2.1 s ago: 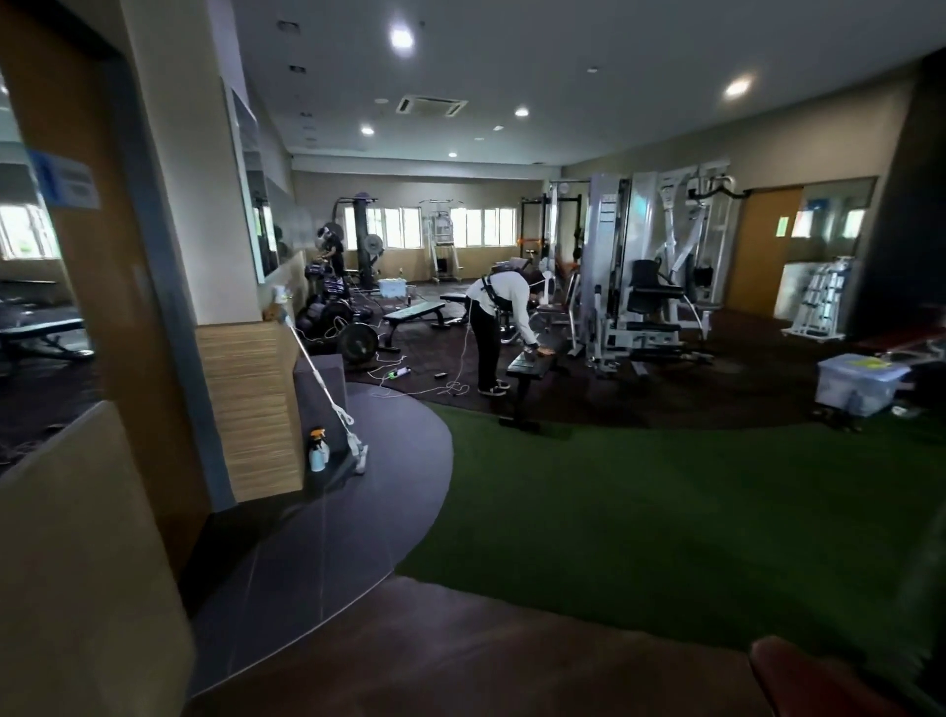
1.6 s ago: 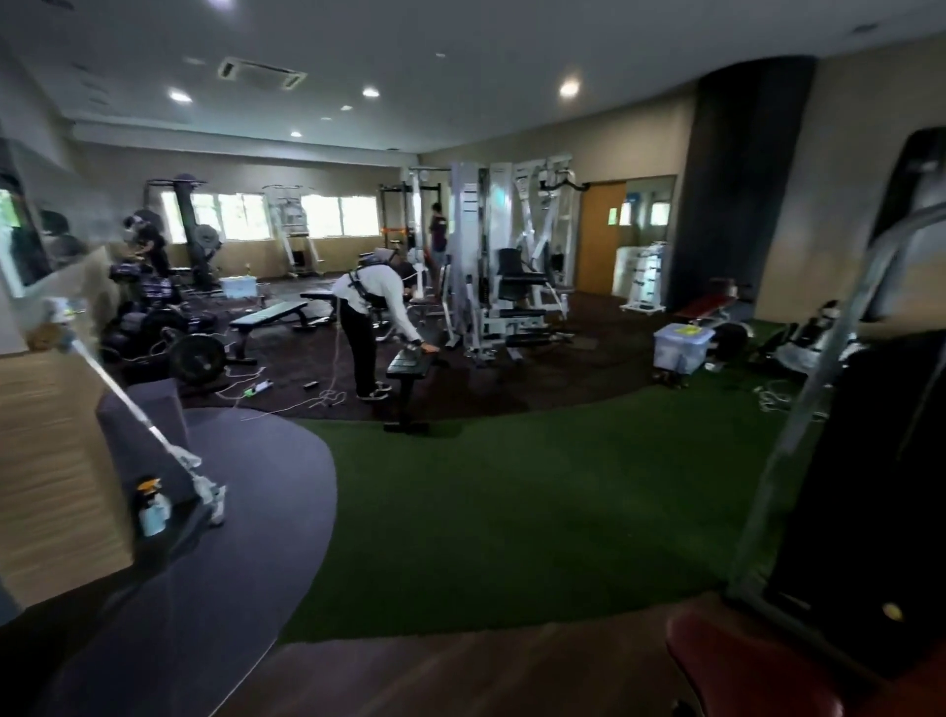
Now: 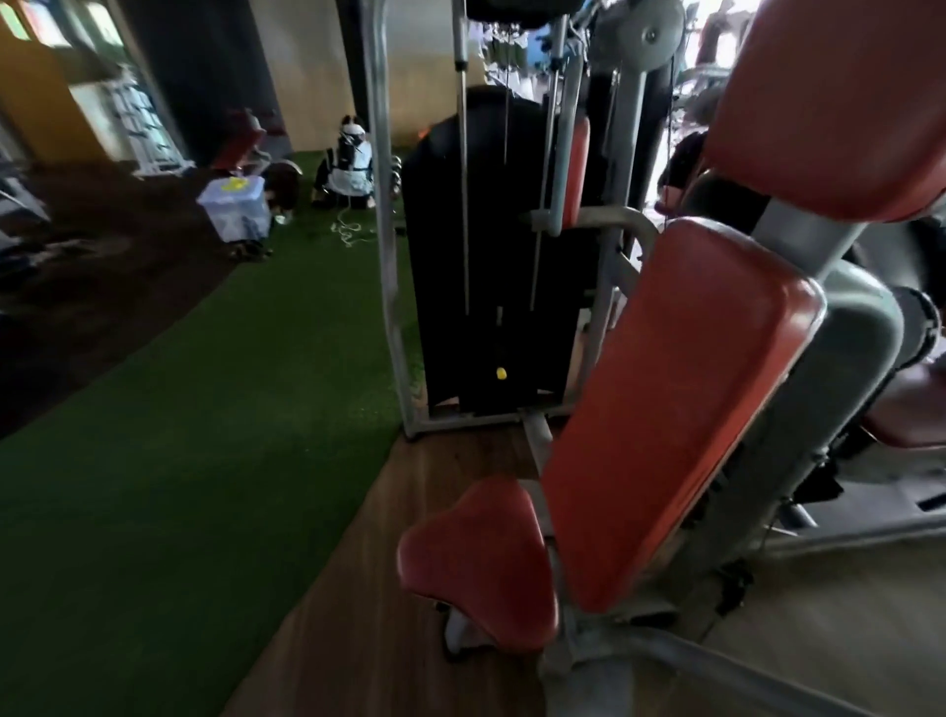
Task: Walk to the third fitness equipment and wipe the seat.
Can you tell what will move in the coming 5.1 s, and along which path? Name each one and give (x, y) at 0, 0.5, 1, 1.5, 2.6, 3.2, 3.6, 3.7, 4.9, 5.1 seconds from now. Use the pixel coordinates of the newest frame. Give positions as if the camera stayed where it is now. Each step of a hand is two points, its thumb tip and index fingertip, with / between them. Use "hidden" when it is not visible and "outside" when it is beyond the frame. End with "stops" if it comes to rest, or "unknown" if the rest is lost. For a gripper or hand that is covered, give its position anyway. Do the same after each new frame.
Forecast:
gray cleaning cloth: hidden hidden (518, 609) (514, 620) (501, 613) (482, 587) (480, 572) (481, 572) (473, 568) (465, 532)

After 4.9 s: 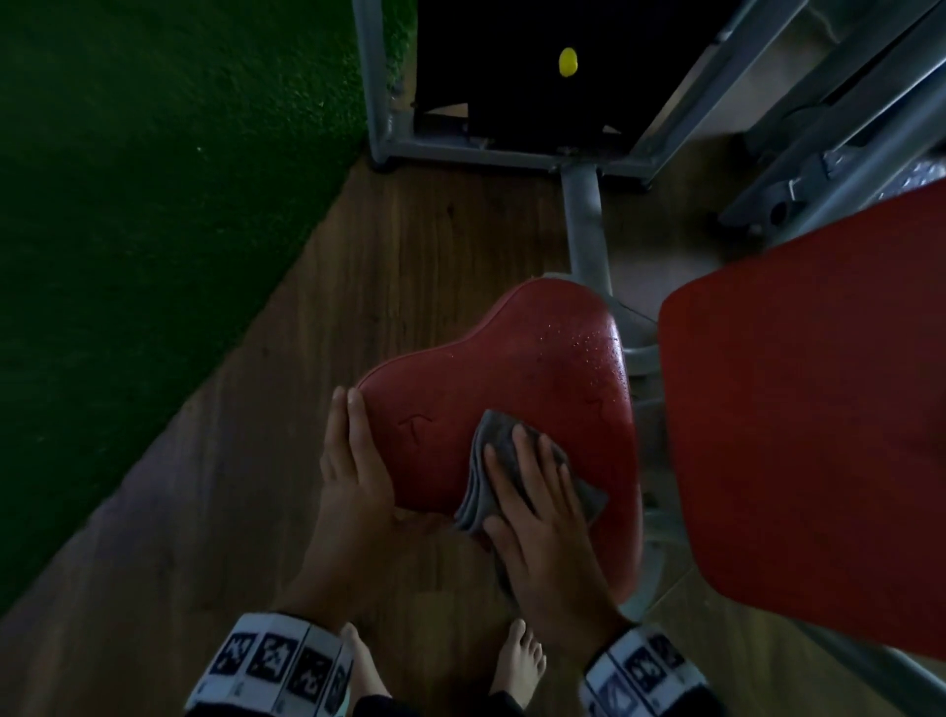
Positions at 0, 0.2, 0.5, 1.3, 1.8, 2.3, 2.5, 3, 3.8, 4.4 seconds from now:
gray cleaning cloth: (510, 470) (497, 390) (526, 282) (517, 419) (586, 484) (588, 492) (588, 498) (584, 466) (575, 445) (587, 391)
right hand: (490, 512)/(491, 450) (495, 411)/(490, 360) (527, 291)/(532, 256) (502, 461)/(503, 402) (588, 488)/(601, 451) (594, 481)/(616, 432) (595, 483)/(613, 433) (594, 446)/(608, 400) (578, 429)/(591, 386) (577, 415)/(595, 368)

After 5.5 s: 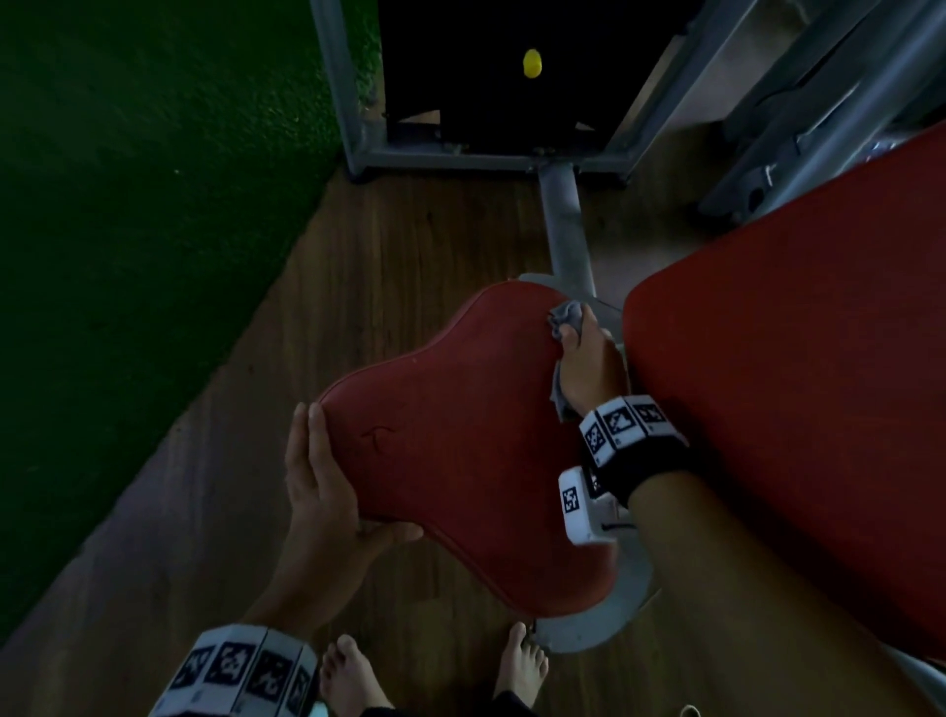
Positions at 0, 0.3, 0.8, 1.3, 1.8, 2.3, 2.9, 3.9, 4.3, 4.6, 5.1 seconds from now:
gray cleaning cloth: (565, 328) (575, 419) (576, 432) (593, 505) (590, 519) (592, 525) (516, 296) (481, 316) (461, 324) (464, 304) (441, 321)
left hand: (427, 538)/(312, 404) (424, 538)/(310, 403) (425, 535)/(308, 403) (424, 537)/(313, 405) (432, 547)/(319, 403) (433, 548)/(314, 407) (426, 534)/(292, 412) (423, 530)/(299, 410) (423, 529)/(296, 410) (423, 529)/(295, 413) (375, 500)/(296, 414)
right hand: (563, 322)/(576, 314) (578, 427)/(596, 379) (579, 434)/(606, 389) (591, 512)/(623, 462) (593, 526)/(624, 478) (596, 536)/(625, 486) (518, 277)/(522, 282) (467, 298)/(455, 300) (449, 312)/(435, 314) (424, 327)/(408, 332) (406, 344)/(392, 347)

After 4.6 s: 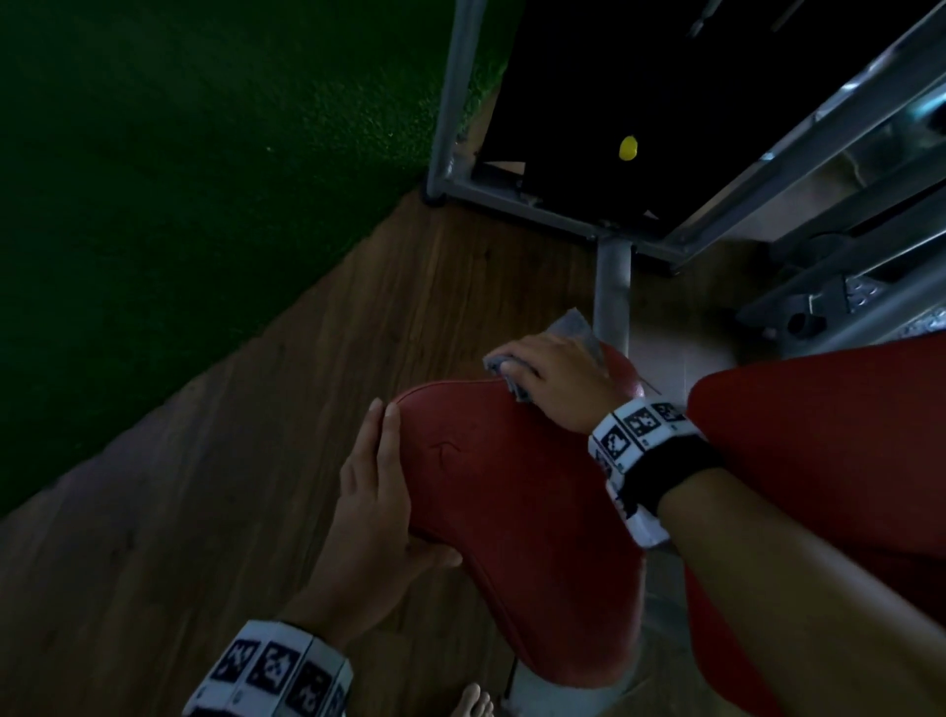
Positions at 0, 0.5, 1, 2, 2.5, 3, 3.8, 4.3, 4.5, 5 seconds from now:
gray cleaning cloth: (550, 347) (528, 357) (485, 370) (500, 453) (483, 478) (469, 478) (465, 496) (450, 456) (524, 530) (465, 435)
left hand: (467, 558)/(388, 409) (436, 516)/(385, 409) (377, 499)/(372, 442) (375, 486)/(378, 452) (376, 490)/(374, 451) (375, 490)/(373, 448) (374, 490)/(372, 445) (350, 481)/(374, 458) stops
right hand: (507, 359)/(486, 359) (490, 370)/(469, 369) (454, 368)/(432, 365) (491, 488)/(485, 436) (468, 520)/(465, 460) (457, 514)/(449, 455) (449, 542)/(434, 481) (396, 465)/(402, 402) (478, 562)/(490, 494) (418, 424)/(438, 367)

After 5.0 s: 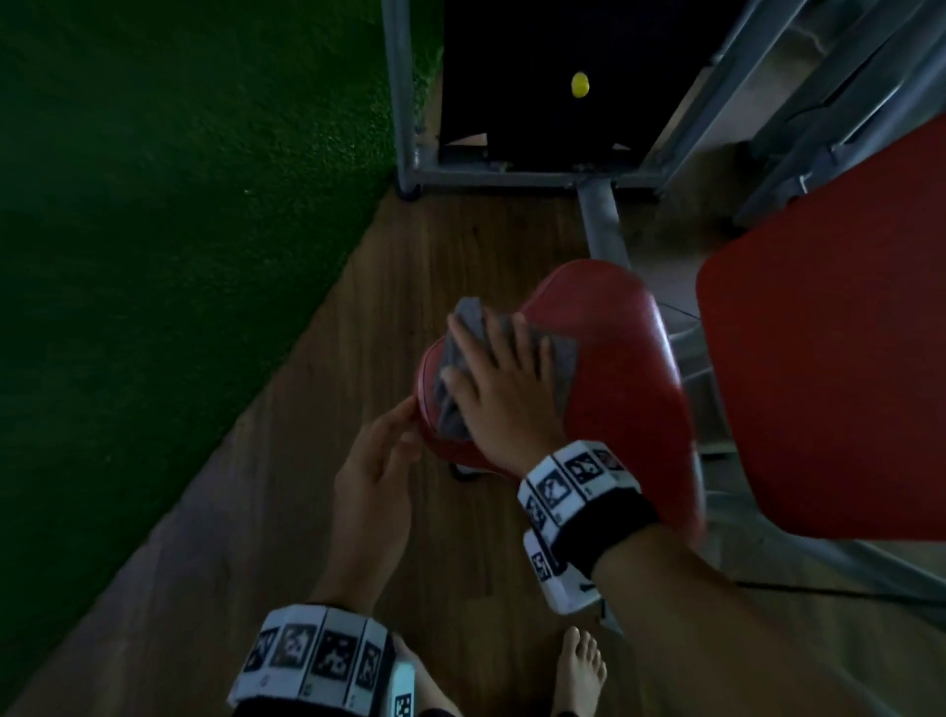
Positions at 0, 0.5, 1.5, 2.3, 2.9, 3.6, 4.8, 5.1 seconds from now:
gray cleaning cloth: (495, 367) (649, 439) (473, 381) (457, 384) (462, 409) (496, 444) (594, 500) (535, 464)
left hand: (410, 431)/(421, 401) (418, 441)/(423, 403) (548, 387)/(519, 328) (454, 357)/(422, 327) (457, 386)/(410, 356) (517, 430)/(430, 433) (617, 494)/(533, 475) (564, 450)/(474, 438)
right hand: (451, 367)/(454, 314) (620, 424)/(651, 387) (642, 462)/(660, 407) (636, 467)/(657, 406) (627, 458)/(655, 406) (675, 488)/(678, 427) stops

